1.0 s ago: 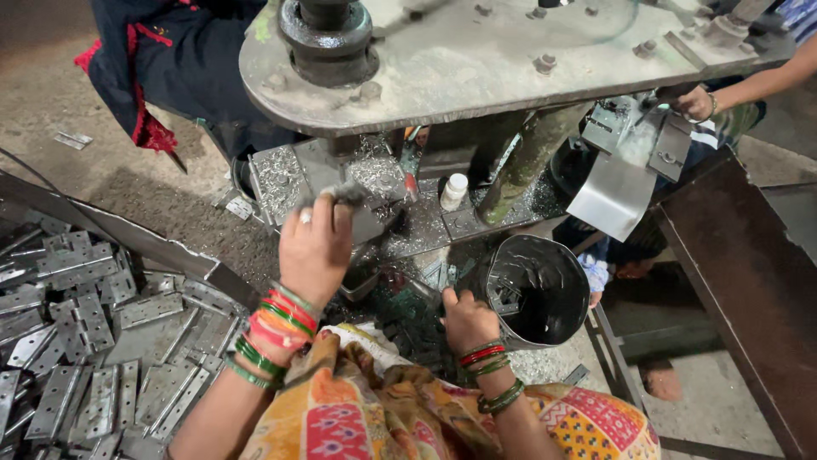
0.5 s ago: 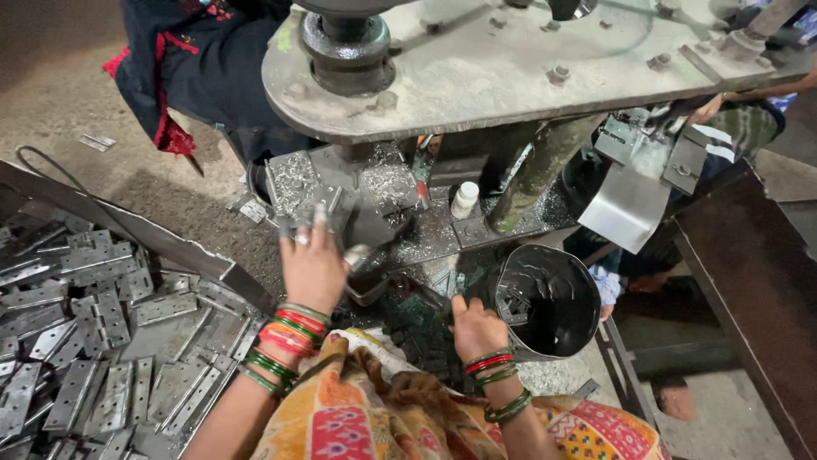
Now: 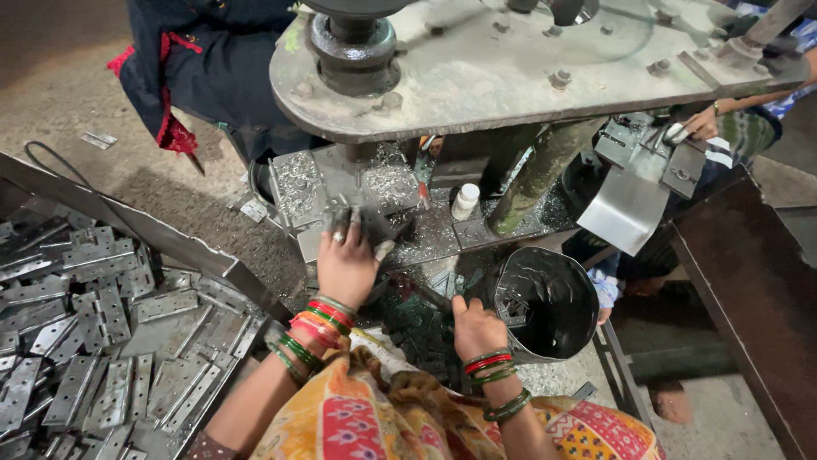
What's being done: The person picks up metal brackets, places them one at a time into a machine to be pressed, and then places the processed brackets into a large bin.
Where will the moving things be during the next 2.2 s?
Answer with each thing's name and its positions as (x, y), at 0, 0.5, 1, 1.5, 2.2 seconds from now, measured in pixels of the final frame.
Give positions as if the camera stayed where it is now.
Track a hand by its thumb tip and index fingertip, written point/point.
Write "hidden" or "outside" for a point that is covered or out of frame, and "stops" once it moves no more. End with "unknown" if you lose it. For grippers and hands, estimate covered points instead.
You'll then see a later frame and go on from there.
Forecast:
metal hinge bracket: (342, 215) (340, 205) (341, 205) (340, 200) (343, 191)
dark metal lever handle: (429, 295) (431, 295) (437, 313) stops
left hand: (386, 244)/(361, 225) (366, 239)/(357, 223) (362, 234)/(354, 221) (364, 234)/(358, 227) (360, 216)/(354, 223)
right hand: (463, 318)/(462, 309) (455, 324)/(464, 308) (458, 325)/(458, 315) (452, 333)/(451, 310) (444, 341)/(450, 312)

